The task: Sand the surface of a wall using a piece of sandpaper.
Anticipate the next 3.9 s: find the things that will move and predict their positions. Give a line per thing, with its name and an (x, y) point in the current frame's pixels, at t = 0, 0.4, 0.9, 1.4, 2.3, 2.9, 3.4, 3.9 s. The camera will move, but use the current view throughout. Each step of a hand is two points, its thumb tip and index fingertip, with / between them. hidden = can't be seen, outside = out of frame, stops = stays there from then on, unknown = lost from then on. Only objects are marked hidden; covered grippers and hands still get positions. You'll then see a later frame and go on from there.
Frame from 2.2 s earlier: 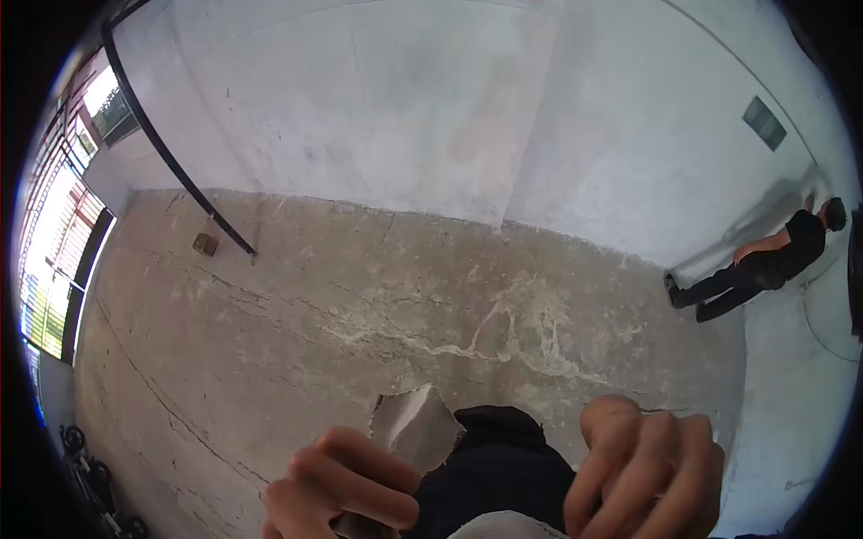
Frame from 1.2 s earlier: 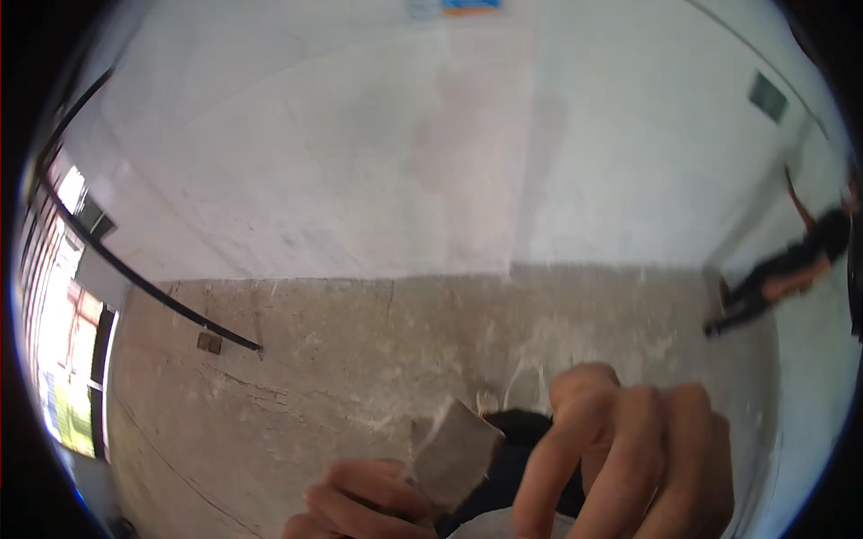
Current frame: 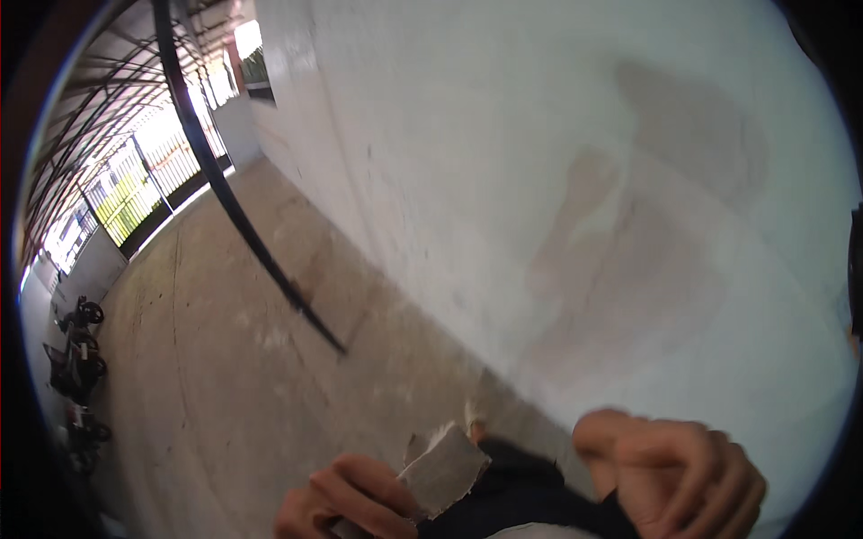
worn sandpaper piece: (442, 472) (421, 227) (385, 152) (370, 142) (399, 93) (395, 98) (396, 100) (391, 69)
left hand: outside (364, 187)/(378, 196) (376, 150)/(371, 149) (364, 141)/(362, 133) (359, 206)/(364, 205) (364, 197)/(372, 195) (362, 200)/(369, 198) (357, 203)/(363, 202)
right hand: outside (440, 225)/(418, 196) (394, 140)/(393, 144) (379, 130)/(371, 137) (391, 98)/(404, 85) (389, 101)/(402, 89) (392, 99)/(406, 89) (385, 74)/(397, 62)

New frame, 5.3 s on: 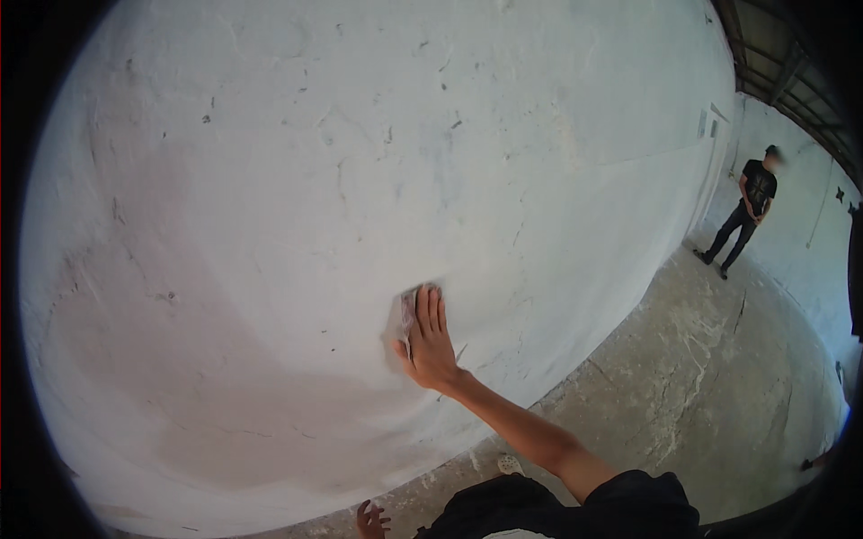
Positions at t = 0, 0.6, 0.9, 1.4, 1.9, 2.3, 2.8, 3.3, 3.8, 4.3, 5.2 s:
worn sandpaper piece: (418, 315) (421, 324) (437, 195) (453, 232) (503, 238) (400, 282) (345, 224) (262, 128) (171, 253) (172, 226) (217, 370)
left hand: (375, 506)/(366, 496) (374, 510)/(364, 501) (369, 506)/(361, 499) (343, 500)/(341, 490) (353, 502)/(358, 492) (337, 485)/(342, 476) (357, 483)/(361, 474) (347, 505)/(348, 497) (338, 521)/(338, 512) outside/(341, 537) outside
right hand: (392, 333)/(416, 285) (397, 342)/(413, 300) (396, 227)/(422, 180) (420, 258)/(440, 214) (463, 259)/(498, 220) (373, 311)/(382, 267) (331, 262)/(319, 211) (237, 197)/(224, 128) (176, 289)/(148, 237) (181, 274)/(144, 223) (237, 401)/(199, 375)

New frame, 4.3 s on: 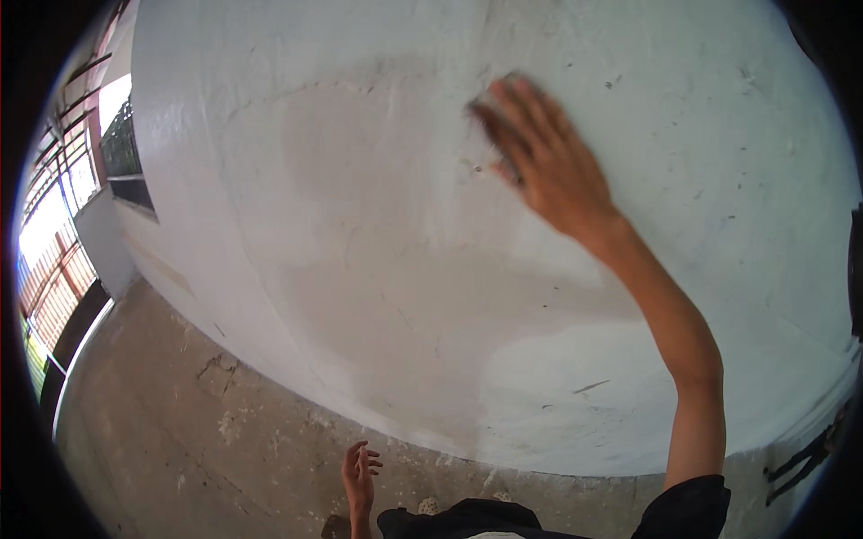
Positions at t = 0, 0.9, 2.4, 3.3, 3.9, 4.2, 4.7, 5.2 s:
worn sandpaper piece: (510, 124) (427, 249) (410, 466) (422, 471) (432, 475) (459, 471) (490, 454) (481, 458)
small brown wooden stool: (336, 528) (336, 528) (336, 528) (341, 517) (350, 493) (415, 485) (493, 516) (483, 522)
left hand: (362, 449)/(366, 442) (369, 505)/(368, 497) outside (341, 526)/(323, 534) (352, 501)/(353, 506) (420, 483)/(413, 485) (507, 502)/(504, 497) (501, 472)/(499, 470)
right hand: (488, 161)/(485, 102) (419, 284)/(409, 241) (405, 470)/(417, 468) unknown

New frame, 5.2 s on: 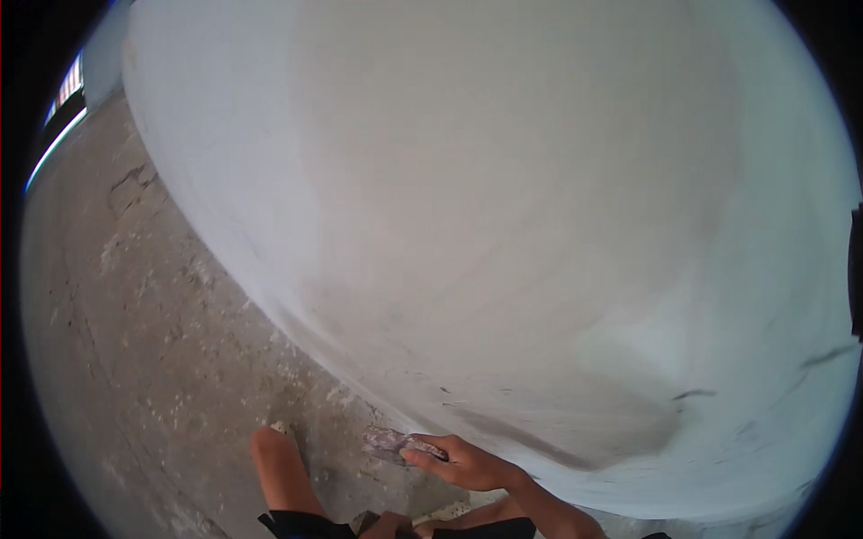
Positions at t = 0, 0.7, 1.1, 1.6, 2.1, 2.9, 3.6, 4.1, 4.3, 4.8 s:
worn sandpaper piece: (399, 446) (411, 418) (415, 418) (522, 443) (703, 495) (731, 418) (673, 418) (689, 415) (602, 409) (588, 409)
left hand: (421, 451)/(418, 445) (407, 436)/(410, 429) (388, 453)/(394, 445) (297, 419)/(294, 407) (474, 476)/(478, 466) outside outside outside (511, 424)/(527, 417) (495, 371)/(519, 365)
right hand: (407, 455)/(403, 439) (419, 439)/(403, 398) (423, 438)/(406, 404) (521, 471)/(513, 434) (670, 486)/(713, 478) (674, 413)/(733, 394) (617, 414)/(675, 392) (629, 409)/(687, 389) (550, 419)/(589, 395) (543, 416)/(575, 396)

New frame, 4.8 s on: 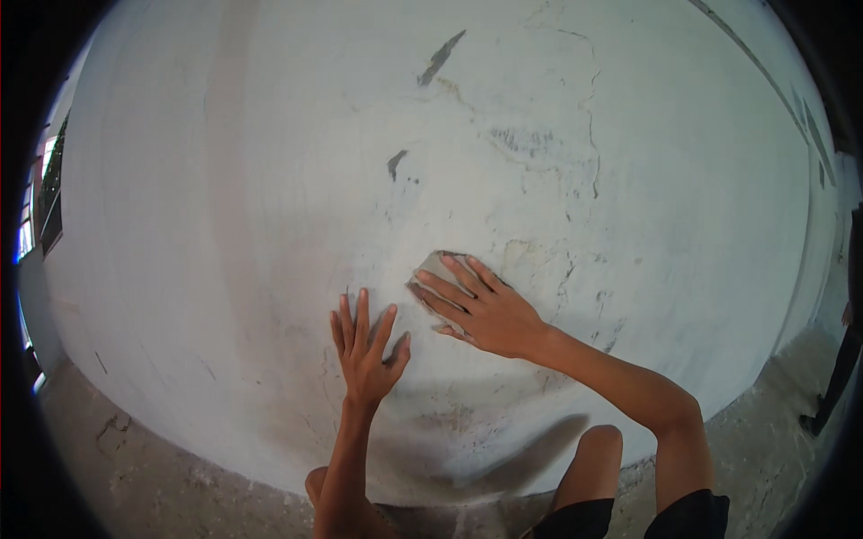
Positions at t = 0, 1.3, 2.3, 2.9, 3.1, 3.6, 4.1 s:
worn sandpaper piece: (450, 284) (475, 243) (479, 237) (479, 212) (479, 204) (466, 221) (470, 224)
left hand: (398, 337)/(392, 307) (388, 343)/(392, 316) (385, 343)/(390, 318) outside outside outside (385, 337)/(375, 310)
right hand: (437, 322)/(419, 277) (453, 289)/(451, 238) (457, 279)/(453, 225) unknown

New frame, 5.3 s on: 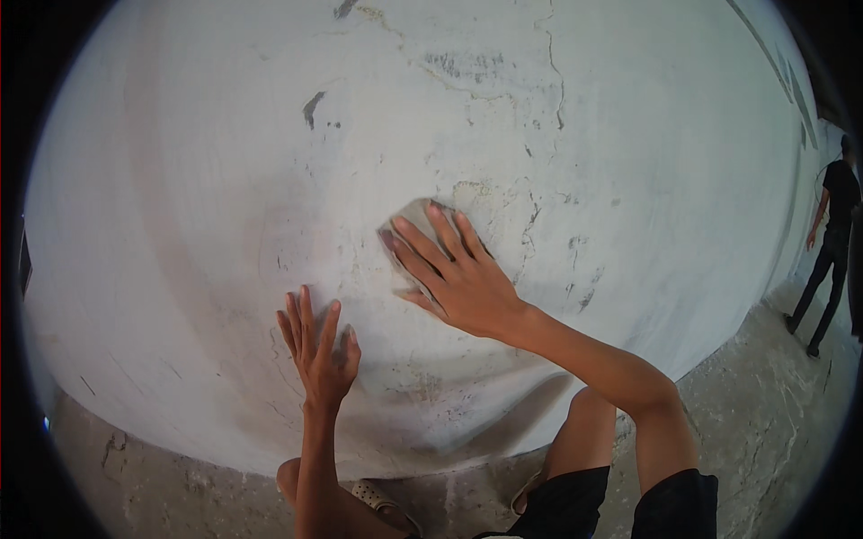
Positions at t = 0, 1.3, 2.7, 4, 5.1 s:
worn sandpaper piece: (426, 244) (566, 238) (539, 267) hidden (491, 289)
right hand: (406, 283)/(402, 227) (510, 259)/(545, 226) (487, 286)/(512, 245) unknown

